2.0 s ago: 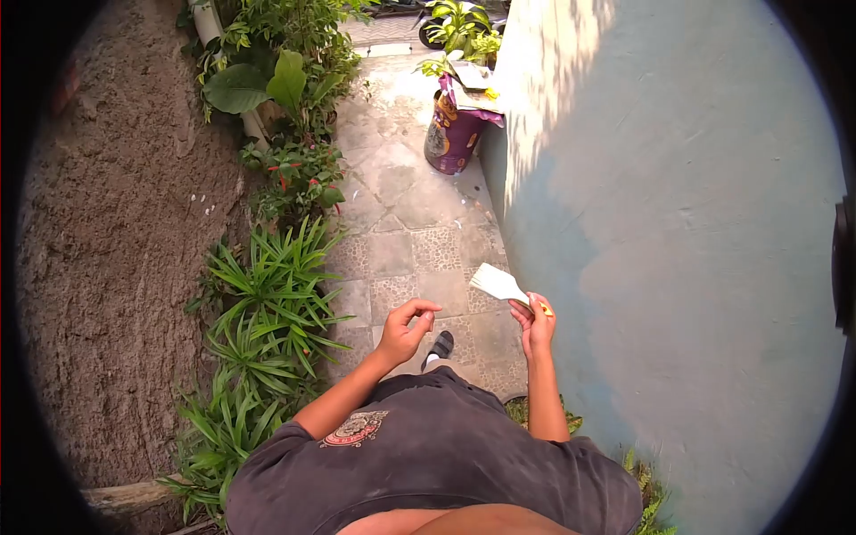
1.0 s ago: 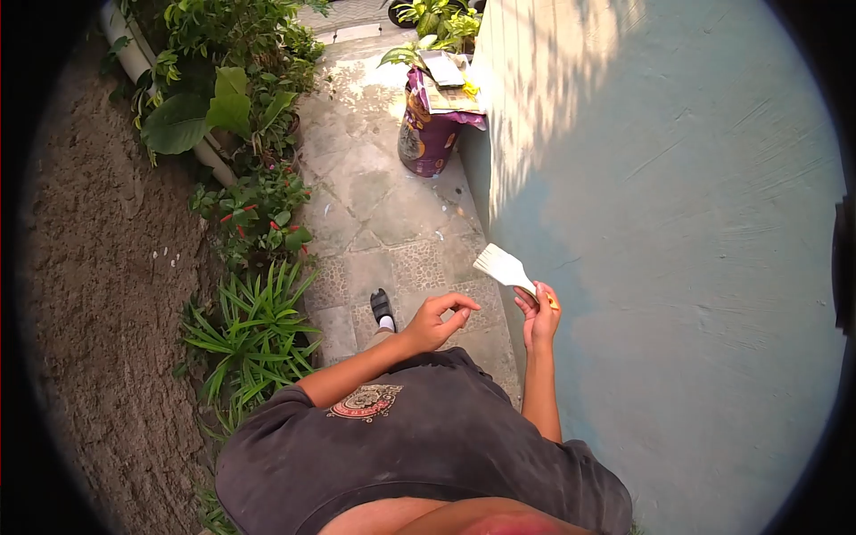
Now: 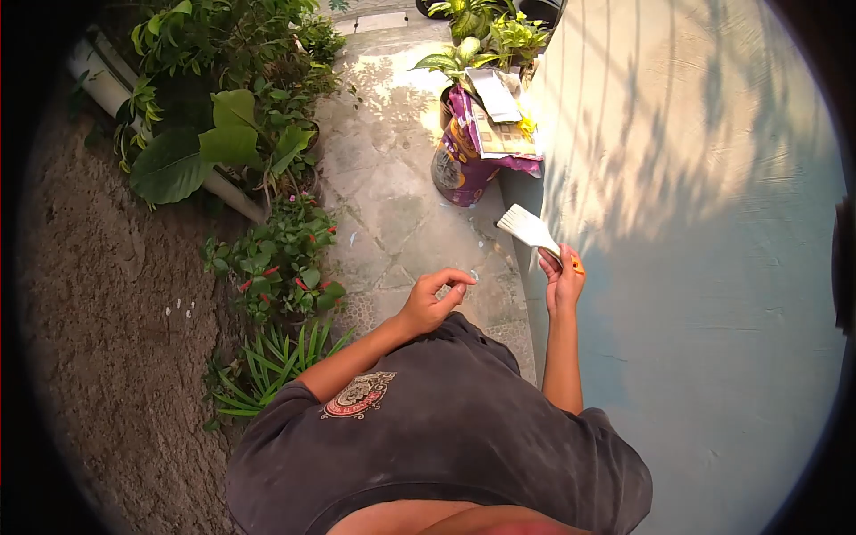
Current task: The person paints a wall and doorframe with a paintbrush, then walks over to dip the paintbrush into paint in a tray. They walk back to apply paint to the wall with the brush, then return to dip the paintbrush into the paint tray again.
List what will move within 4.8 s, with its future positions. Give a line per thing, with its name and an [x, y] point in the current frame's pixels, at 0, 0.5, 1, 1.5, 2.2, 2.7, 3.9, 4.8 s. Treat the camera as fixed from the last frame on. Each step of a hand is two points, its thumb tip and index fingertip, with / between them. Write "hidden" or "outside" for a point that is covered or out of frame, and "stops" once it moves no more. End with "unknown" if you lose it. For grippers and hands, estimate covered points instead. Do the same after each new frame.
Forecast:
wooden-handled paintbrush with white bristles: [539, 235] [538, 160] [515, 113] [514, 81] [501, 92] [508, 93] [510, 103] [553, 117]
left hand: [464, 287]/[473, 283] [481, 192]/[488, 189] [444, 114]/[451, 113] [450, 81]/[456, 80] [464, 66]/[468, 65] [466, 67]/[470, 66] [465, 63]/[469, 63] [473, 104]/[478, 106]
right hand: [566, 247]/[560, 243] [561, 167]/[557, 167] [534, 118]/[532, 120] [517, 79]/[517, 83] [504, 90]/[504, 91] [510, 91]/[510, 93] [517, 100]/[517, 102] [562, 135]/[561, 132]

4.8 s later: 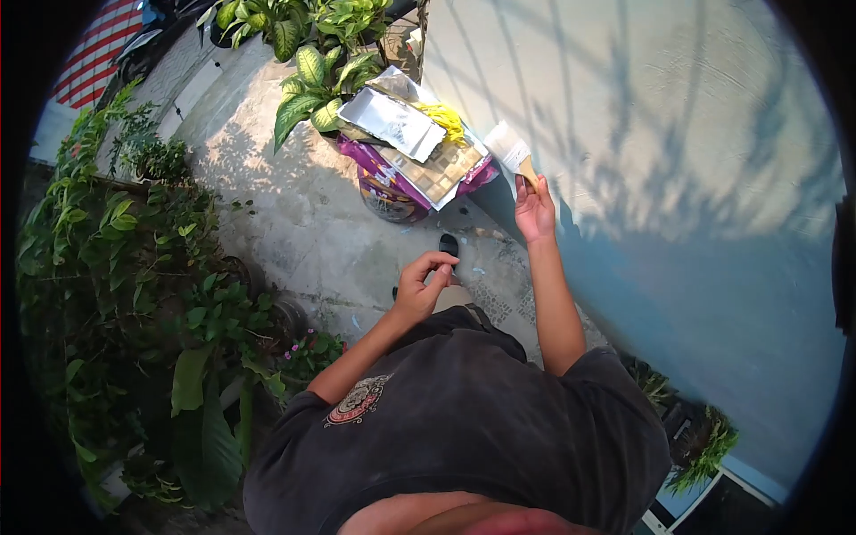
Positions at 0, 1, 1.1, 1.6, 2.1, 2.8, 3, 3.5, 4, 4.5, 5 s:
wooden-handled paintbrush with white bristles: [516, 156] [650, 440] [647, 450] [630, 485] [621, 497] [635, 522] [640, 526] outside outside [657, 531] outside
left hand: [448, 267]/[455, 263] [629, 429]/[630, 430] [630, 436]/[631, 438] [655, 447]/[654, 450] [652, 472]/[649, 474] [643, 506]/[641, 508] [650, 511]/[648, 513] [653, 520]/[651, 521] [653, 531]/[651, 532] [675, 519]/[674, 520] [670, 524]/[669, 525]
right hand: [543, 181]/[538, 176] [640, 458]/[643, 454] [634, 468]/[638, 465] [616, 496]/[620, 493] [608, 506]/[613, 504] [624, 530]/[626, 528] [629, 534]/[632, 532] outside outside outside outside

